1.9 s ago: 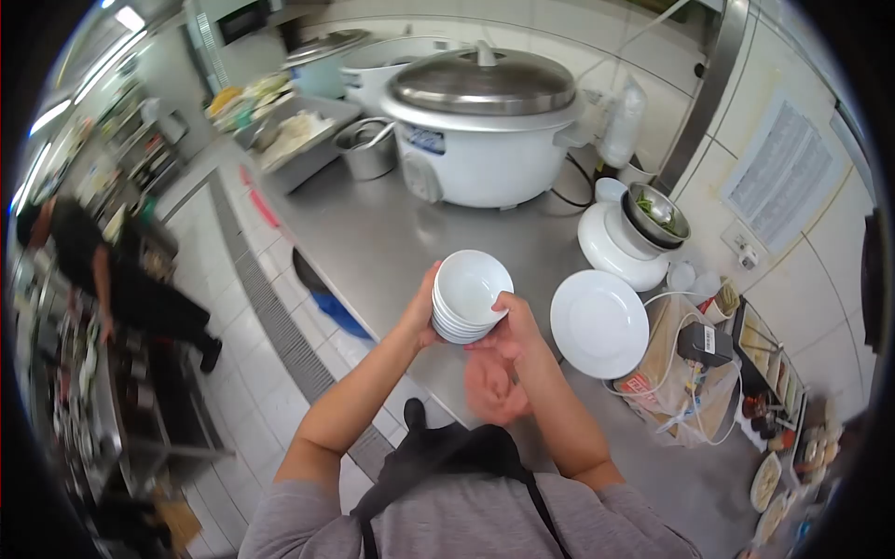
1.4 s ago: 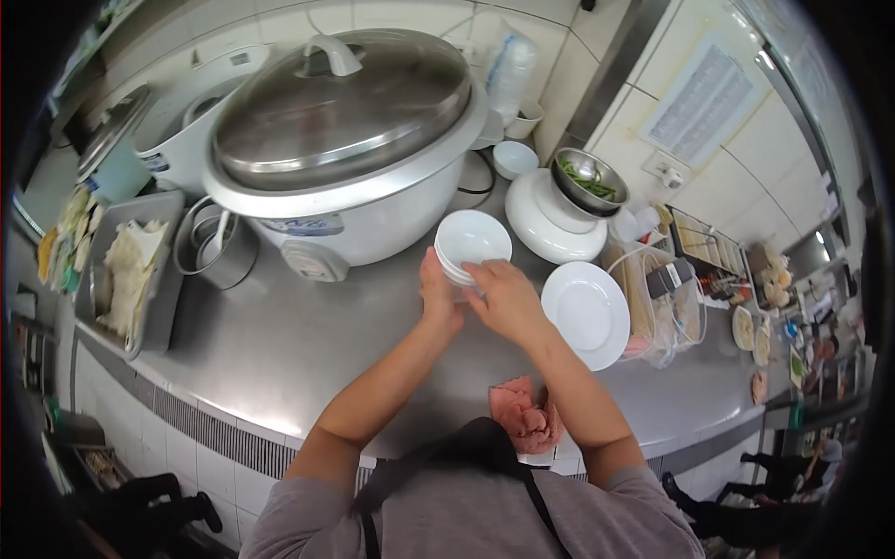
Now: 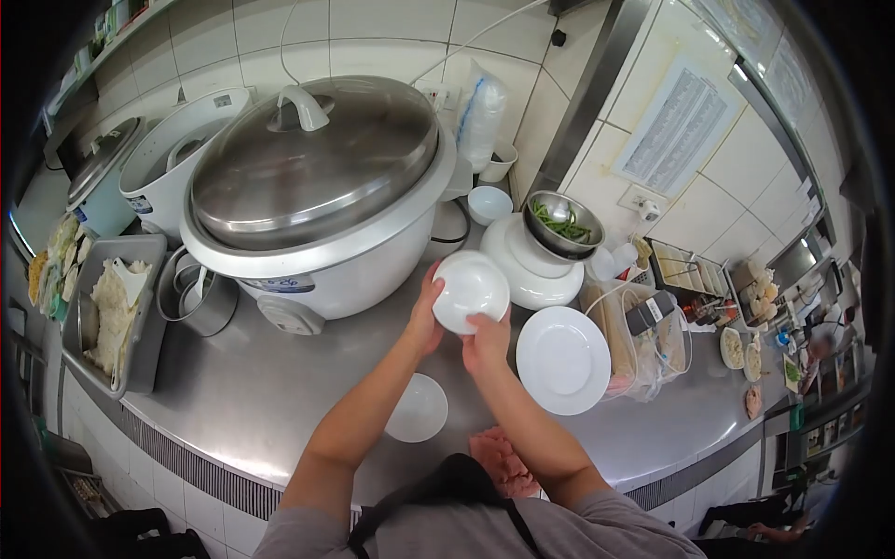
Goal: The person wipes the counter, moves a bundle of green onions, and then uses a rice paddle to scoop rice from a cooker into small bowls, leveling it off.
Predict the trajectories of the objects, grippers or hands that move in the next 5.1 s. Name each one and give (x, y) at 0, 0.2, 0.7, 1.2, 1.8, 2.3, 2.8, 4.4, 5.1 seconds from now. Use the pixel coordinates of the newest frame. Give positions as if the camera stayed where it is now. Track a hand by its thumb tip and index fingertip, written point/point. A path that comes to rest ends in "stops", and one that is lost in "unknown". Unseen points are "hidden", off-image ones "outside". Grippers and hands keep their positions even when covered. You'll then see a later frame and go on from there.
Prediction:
stack of small white bowls: (470, 292) (490, 241) (500, 175) (500, 178) (491, 183) (491, 189) hidden hidden hidden
small white bowl: (415, 407) (415, 407) (415, 407) (415, 407) (415, 407) (371, 399) (270, 376) hidden (174, 370)
left hand: (440, 278)/(438, 267) (485, 264)/(459, 240) (373, 425)/(373, 353) (283, 450)/(274, 405) (343, 420)/(333, 387) (342, 390)/(336, 389) (238, 363)/(246, 365) unknown
right hand: (469, 319)/(494, 286) (480, 267)/(494, 248) (490, 194)/(492, 190) (479, 182)/(487, 185) (478, 197)/(485, 179) (489, 147)/(487, 133) (273, 111)/(301, 92) unknown

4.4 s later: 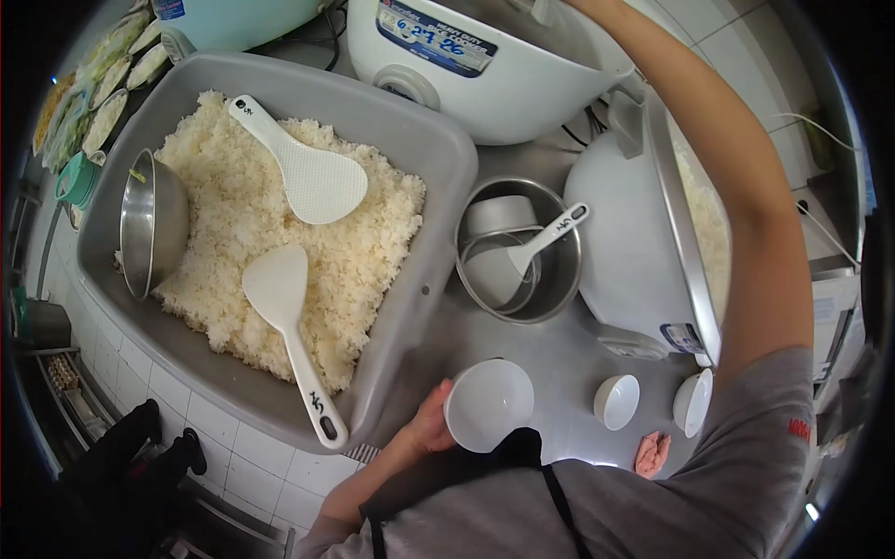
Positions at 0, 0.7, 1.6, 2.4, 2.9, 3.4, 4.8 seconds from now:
small white bowl: hidden (531, 419) (630, 378) (667, 345) (673, 346) (669, 348) (675, 360)
white plastic rice paddle: (520, 257) (517, 267) hidden (731, 219) (729, 249) (732, 271) (721, 294)

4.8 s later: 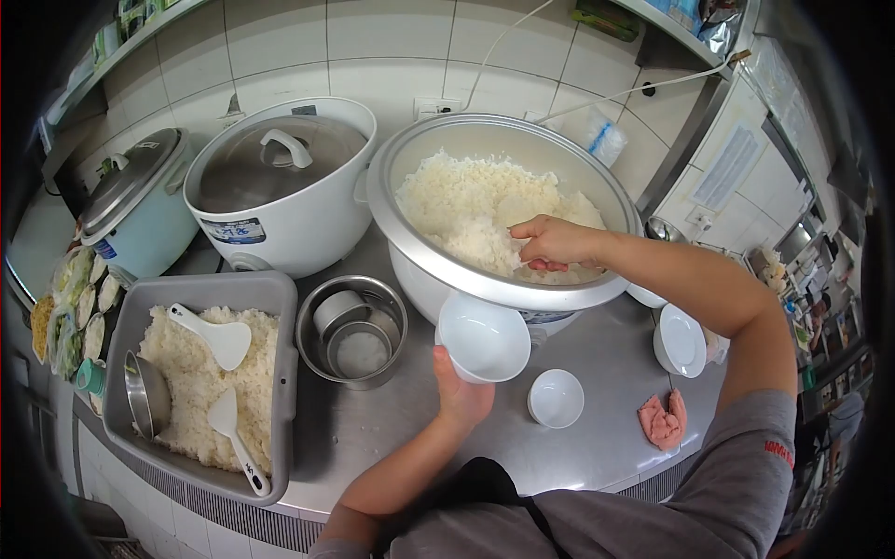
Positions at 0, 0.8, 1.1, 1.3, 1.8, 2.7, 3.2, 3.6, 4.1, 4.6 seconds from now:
small white bowl: (484, 338) (473, 166) (441, 163) (425, 162) (405, 171) (466, 161) (439, 158) (411, 162) (403, 163) (395, 165)
white plastic rice paddle: (520, 247) (504, 144) (515, 161) (503, 220) (505, 260) (497, 140) (492, 138) (495, 230) (492, 264) (534, 180)
left hand: (424, 353)/(460, 310) (413, 145)/(456, 142) (388, 140)/(432, 138) (369, 139)/(416, 137) (345, 156)/(397, 141) (410, 147)/(449, 141) (392, 140)/(428, 124) (364, 152)/(403, 132) unknown
right hand: (530, 262)/(514, 258) (544, 162)/(521, 136) (543, 164)/(521, 144) (525, 221)/(506, 200) (509, 272)/(494, 246) (538, 181)/(522, 149) (528, 165)/(509, 142) (517, 243)/(496, 216) (505, 280)/(486, 248) (543, 194)/(534, 189)

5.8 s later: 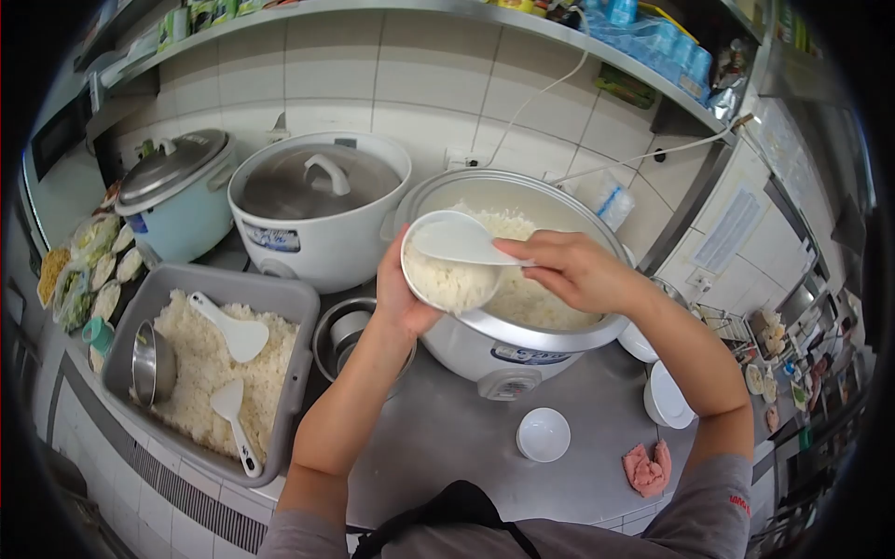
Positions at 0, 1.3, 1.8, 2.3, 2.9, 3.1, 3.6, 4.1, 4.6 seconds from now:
small white bowl: (452, 263) (428, 434) (446, 436) stops
small white bowl: (543, 435) (543, 435) (543, 435) (543, 435) (501, 427) (466, 385) (444, 366) (403, 223) (488, 215)
white plastic rice paddle: (470, 245) (474, 426) (477, 429) (661, 310) (554, 237) (530, 255) (497, 279) (518, 238) (539, 195)
left hand: (405, 225)/(450, 216) (406, 394)/(443, 402) (419, 409)/(441, 407) (506, 430)/(498, 417) (478, 416)/(494, 406) (429, 374)/(464, 372) (390, 359)/(434, 349) (359, 204)/(396, 199) (453, 189)/(477, 198)
right hand: (535, 273)/(501, 243) (522, 431)/(495, 419) (484, 456)/(479, 439) (647, 336)/(646, 319) (571, 237)/(556, 223) (549, 255)/(534, 237) (494, 288)/(485, 266) (518, 254)/(516, 239) (577, 208)/(541, 175)

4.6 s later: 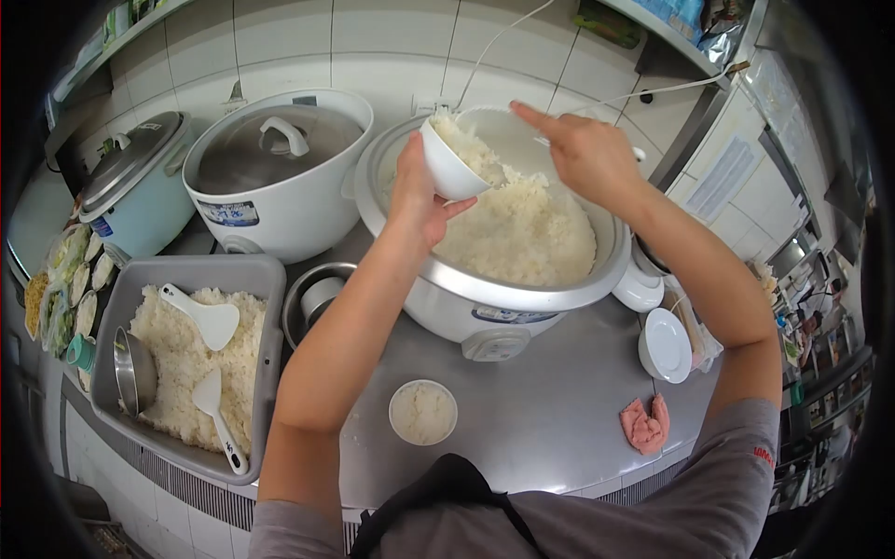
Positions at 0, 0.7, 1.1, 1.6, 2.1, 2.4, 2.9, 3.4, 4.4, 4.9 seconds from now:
small white bowl: (456, 159) (461, 151) (463, 143) (418, 190) (415, 201) (413, 198) (427, 168) (476, 160) (477, 154) (450, 173)
white plastic rice paddle: (515, 133) (522, 146) (533, 194) (569, 220) (537, 255) (537, 254) (546, 178) (494, 147) (549, 166) (486, 161)
left hand: (412, 132)/(443, 141) (418, 122)/(456, 134) (421, 126)/(456, 117) (344, 187)/(398, 155) (343, 221)/(371, 175) (353, 221)/(364, 184) (374, 154)/(410, 139) (430, 147)/(461, 144) (430, 146)/(462, 133) (402, 148)/(445, 137)
right hand: (561, 147)/(515, 110) (560, 151)/(514, 120) (537, 193)/(538, 165) (584, 214)/(571, 194) (547, 265)/(532, 243) (539, 266)/(522, 243) (561, 190)/(561, 196) (545, 198)/(526, 156) (552, 193)/(544, 162) (538, 213)/(518, 169)

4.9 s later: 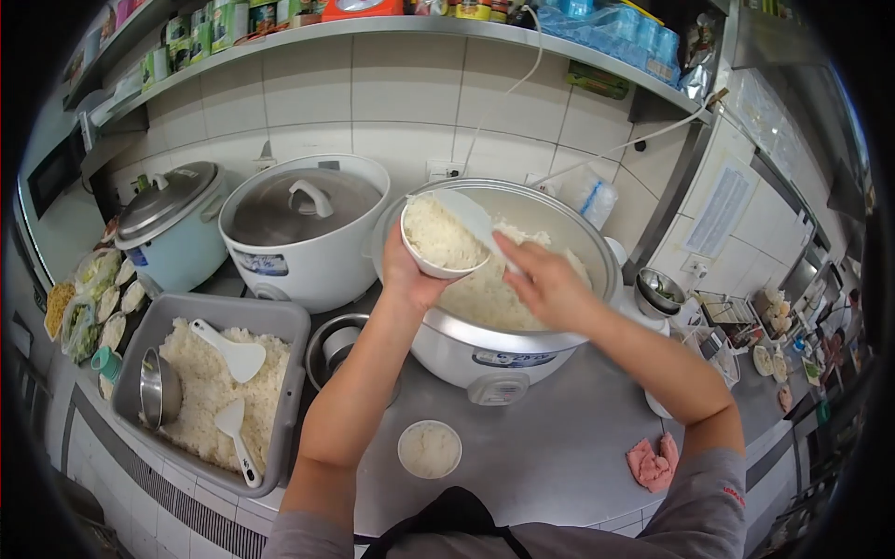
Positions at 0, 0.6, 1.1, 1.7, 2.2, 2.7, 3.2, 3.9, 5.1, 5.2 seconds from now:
small white bowl: (445, 236) (344, 377) (306, 407) (318, 411) (342, 433) (332, 427) (317, 436) (348, 473) (338, 492) (341, 493)
large steel rice cooker lid with white handle: (305, 207) (305, 207) (305, 207) (305, 207) (305, 207) (305, 207) (305, 207) (292, 210) (511, 242) (511, 245)
white plastic rice paddle: (475, 225) (318, 351) (292, 416) (305, 405) (295, 420) (318, 427) (345, 440) (331, 349) stops
left hand: (406, 216)/(442, 206) (287, 357)/(335, 337) (256, 404)/(294, 376) (273, 410)/(299, 385) (296, 410)/(325, 394) (284, 407)/(324, 395) (271, 422)/(309, 406) (313, 457)/(345, 449) (301, 472)/(333, 464) (301, 476)/(334, 467)
right hand: (517, 266)/(498, 230) (409, 352)/(373, 330) (360, 433)/(337, 405) (368, 440)/(337, 409) (377, 407)/(336, 397) (392, 422)/(353, 424) (425, 427)/(381, 420) (283, 225)/(292, 220) (497, 184)/(503, 171) (498, 188)/(505, 176)

